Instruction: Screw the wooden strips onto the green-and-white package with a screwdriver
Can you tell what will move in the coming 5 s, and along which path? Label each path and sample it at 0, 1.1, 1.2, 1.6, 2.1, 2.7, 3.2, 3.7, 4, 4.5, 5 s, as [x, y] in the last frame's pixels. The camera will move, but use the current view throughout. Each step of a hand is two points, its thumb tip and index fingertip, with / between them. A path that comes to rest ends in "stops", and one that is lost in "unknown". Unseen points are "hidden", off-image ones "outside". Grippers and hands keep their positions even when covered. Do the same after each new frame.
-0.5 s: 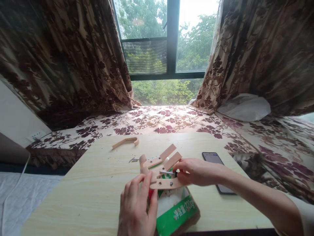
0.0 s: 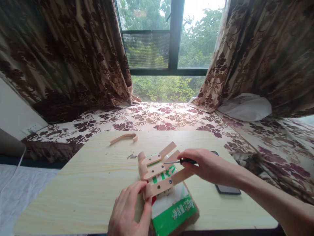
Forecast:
green-and-white package with wooden strips: [168, 194] hidden hidden [164, 189] [166, 188] [167, 189] [166, 189] [166, 188] [166, 187] [166, 184] [164, 182]
curved wooden strip: [165, 185] [159, 184] [159, 184] [159, 182] [164, 184] [165, 185] [165, 186] [164, 184] [161, 184] [165, 184] [147, 184]
right hand: [184, 162]/[177, 163] [176, 172]/[183, 186] [176, 172]/[182, 185] [175, 178]/[184, 187] [181, 179]/[187, 186] [182, 181]/[185, 190] [183, 180]/[189, 187] [174, 178]/[172, 179] [171, 174]/[161, 177] [168, 167]/[166, 164] [165, 166]/[162, 163]

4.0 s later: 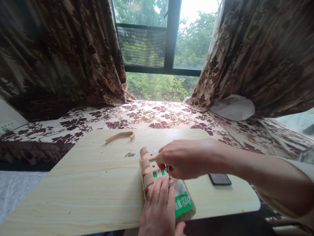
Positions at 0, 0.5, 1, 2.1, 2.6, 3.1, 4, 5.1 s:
curved wooden strip: [163, 178] [167, 179] [149, 180] hidden hidden [165, 177] stops
left hand: [181, 218]/[174, 188] [181, 218]/[173, 188] [179, 208]/[170, 184] unknown
right hand: [174, 168]/[164, 171] [171, 162]/[169, 160] [168, 161]/[165, 159] [171, 163]/[174, 163] [171, 166]/[172, 166] [173, 166]/[176, 167] [174, 165]/[178, 168] [176, 163]/[182, 166]

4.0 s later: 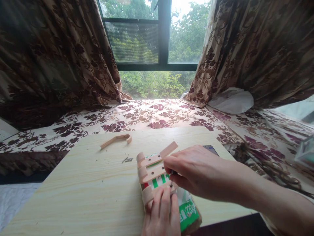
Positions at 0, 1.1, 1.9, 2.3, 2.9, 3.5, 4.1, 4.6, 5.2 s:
black-and-red screwdriver: [173, 172] [174, 170] [172, 173] [173, 173] [172, 171] [170, 168] [171, 164] [171, 165] [171, 169]
left hand: [185, 215]/[175, 196] [191, 229]/[176, 197] [185, 228]/[175, 196] [184, 231]/[173, 193] [184, 228]/[175, 195] [183, 227]/[176, 195] [187, 233]/[174, 196] stops
right hand: [175, 174]/[179, 177] [177, 170]/[184, 174] [174, 173]/[179, 176] [175, 174]/[180, 177] [172, 173]/[172, 172] [168, 169]/[172, 168] [168, 166]/[173, 166] [169, 167]/[173, 167] [171, 171]/[172, 169]

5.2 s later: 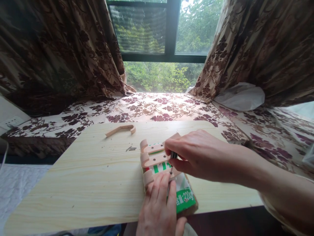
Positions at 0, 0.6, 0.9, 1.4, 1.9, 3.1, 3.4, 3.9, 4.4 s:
green-and-white package with wooden strips: [167, 173] [166, 173] [162, 167] [161, 168] stops
curved wooden strip: [167, 173] [166, 174] [161, 167] stops
black-and-red screwdriver: [173, 157] [173, 157] [174, 148] [168, 146] [167, 150] stops
left hand: [185, 217]/[175, 183] [182, 214]/[175, 184] [175, 202]/[166, 176] unknown
right hand: [173, 159]/[174, 158] [172, 159]/[174, 159] [172, 148]/[174, 150] [165, 143]/[168, 146] [167, 150]/[166, 154] [164, 150]/[165, 152] [164, 151]/[165, 154] [162, 146]/[164, 146] [164, 150]/[165, 150]

